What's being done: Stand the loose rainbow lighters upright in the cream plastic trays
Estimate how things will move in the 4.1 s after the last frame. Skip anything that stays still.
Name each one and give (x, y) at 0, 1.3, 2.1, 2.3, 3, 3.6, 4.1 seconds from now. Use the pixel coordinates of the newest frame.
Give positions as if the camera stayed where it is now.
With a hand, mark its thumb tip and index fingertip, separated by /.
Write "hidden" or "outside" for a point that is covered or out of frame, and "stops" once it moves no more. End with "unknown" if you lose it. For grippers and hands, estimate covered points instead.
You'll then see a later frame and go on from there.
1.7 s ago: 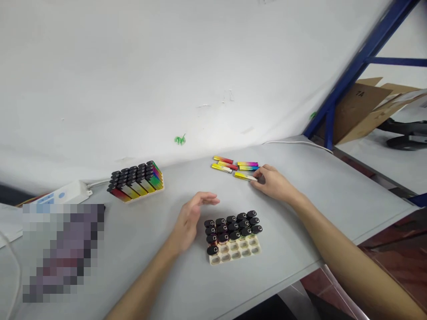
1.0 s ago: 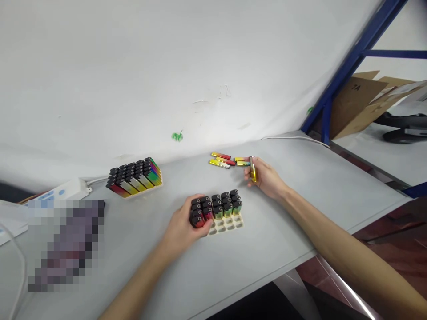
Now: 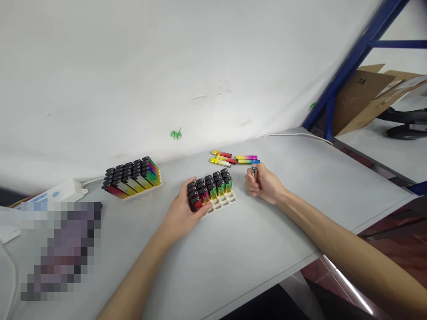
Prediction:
silver and yellow lighter: (255, 177) (246, 180) (207, 198) stops
blue and yellow lighter: (248, 162) (248, 162) (248, 162) (248, 162) (250, 163) (262, 164) (252, 162)
right hand: (249, 166)/(255, 181) (243, 176)/(244, 177) (210, 202)/(204, 198) (219, 184)/(214, 180) (256, 167)/(260, 164) (254, 152)/(252, 155) (253, 155)/(244, 163)

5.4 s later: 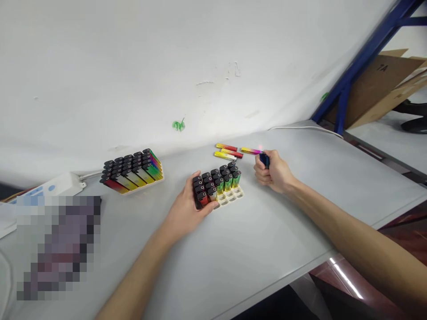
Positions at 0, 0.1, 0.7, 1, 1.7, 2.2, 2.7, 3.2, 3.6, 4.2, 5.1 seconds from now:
blue and yellow lighter: (265, 161) (265, 161) (257, 174) (232, 187) (222, 191) stops
magenta and yellow lighter: (251, 150) (251, 150) (251, 150) (251, 150) (251, 150) (255, 152) (273, 153) (265, 156) (262, 166) (263, 166) (257, 163)
right hand: (261, 151)/(266, 166) (260, 151)/(265, 166) (253, 167)/(251, 167) (235, 191)/(235, 181) (241, 181)/(233, 177) (259, 155)/(261, 153) (269, 145)/(272, 147) (260, 147)/(259, 155) (258, 150)/(260, 171) (258, 156)/(262, 170) (258, 151)/(250, 162)

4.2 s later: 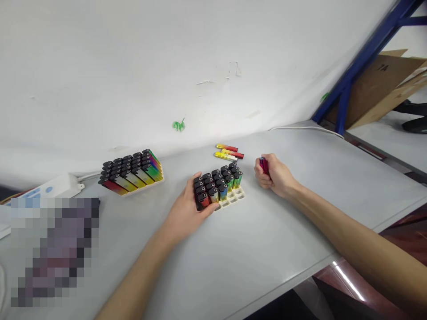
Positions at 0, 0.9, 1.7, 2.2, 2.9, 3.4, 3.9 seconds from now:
magenta and yellow lighter: (264, 166) (258, 163) (236, 187) (234, 190) stops
right hand: (259, 157)/(264, 171) (259, 151)/(251, 162) (236, 195)/(239, 184) (237, 197)/(236, 187) (245, 180)/(241, 177) (230, 157)/(230, 144) (237, 152)/(232, 152)

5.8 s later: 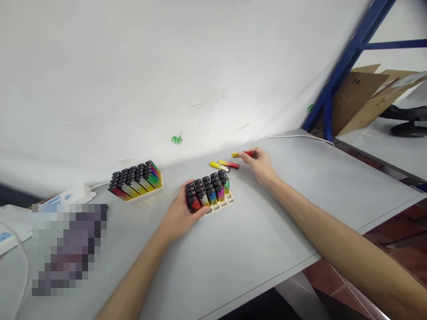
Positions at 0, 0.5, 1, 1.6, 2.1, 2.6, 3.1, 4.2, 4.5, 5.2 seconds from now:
red and yellow lighter: (245, 154) (257, 165) (255, 165) (244, 175) (233, 184) (229, 190) stops
red and yellow lighter: (230, 164) (230, 164) (230, 164) (230, 164) (230, 164) (230, 164) (230, 163) (245, 169) (249, 173) (249, 174)
left hand: (207, 205)/(195, 180) (209, 205)/(192, 177) (209, 204)/(190, 176) (211, 206)/(192, 176) (209, 207)/(192, 177) (207, 210)/(191, 179) (210, 208)/(192, 180) (206, 210)/(198, 186) (192, 190)/(195, 182) (192, 189)/(195, 182)
right hand: (240, 152)/(246, 154) (248, 151)/(246, 166) (247, 154)/(254, 171) (241, 159)/(235, 176) (231, 186)/(234, 177) (228, 193)/(231, 188) (237, 169)/(239, 164) (242, 160)/(241, 171) (244, 165)/(247, 180) (244, 166)/(247, 180)

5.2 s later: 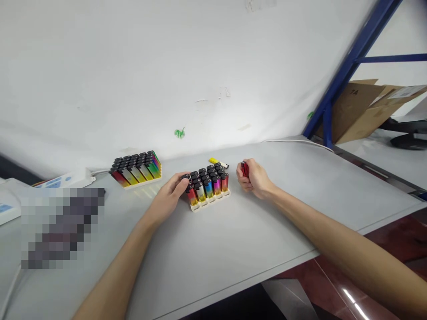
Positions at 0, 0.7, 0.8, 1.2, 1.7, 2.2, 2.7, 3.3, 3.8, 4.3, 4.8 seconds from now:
red and yellow lighter: (246, 170) (224, 197) (210, 201) (195, 199) stops
silver and yellow lighter: (218, 163) (218, 163) (218, 163) (218, 163) (218, 163) (218, 163) (223, 161) (235, 166) (237, 164) (237, 163) (234, 155)
left hand: (188, 177)/(192, 174) (190, 179)/(195, 178) (190, 179)/(195, 179) (191, 181)/(188, 190) (191, 181)/(192, 188) (195, 186)/(196, 176) (191, 182)/(196, 172) (189, 181)/(195, 172) (189, 179)/(197, 173) (193, 182)/(197, 172) (193, 182)/(198, 173)
right hand: (241, 161)/(243, 174) (222, 195)/(226, 189) (209, 205)/(213, 194) (193, 208)/(194, 198) (192, 199)/(198, 199) (226, 165)/(230, 160) (228, 162)/(231, 160) (229, 152)/(233, 158) (235, 155)/(236, 166) (235, 155)/(236, 168) (230, 155)/(233, 159)

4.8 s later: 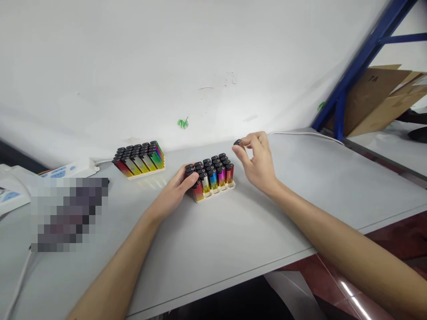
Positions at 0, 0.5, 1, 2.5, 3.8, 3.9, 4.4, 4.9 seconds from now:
silver and yellow lighter: (240, 146) (214, 184) (209, 186) (201, 177) stops
left hand: (198, 172)/(202, 164) (199, 171)/(202, 167) (198, 170)/(203, 166) (210, 199)/(193, 162) (201, 190)/(193, 173) stops
right hand: (236, 145)/(239, 150) (212, 186)/(218, 176) (204, 193)/(211, 186) (216, 177)/(217, 152) (229, 191)/(228, 163) (228, 191)/(228, 163) (228, 189)/(228, 163) (227, 187)/(229, 164)

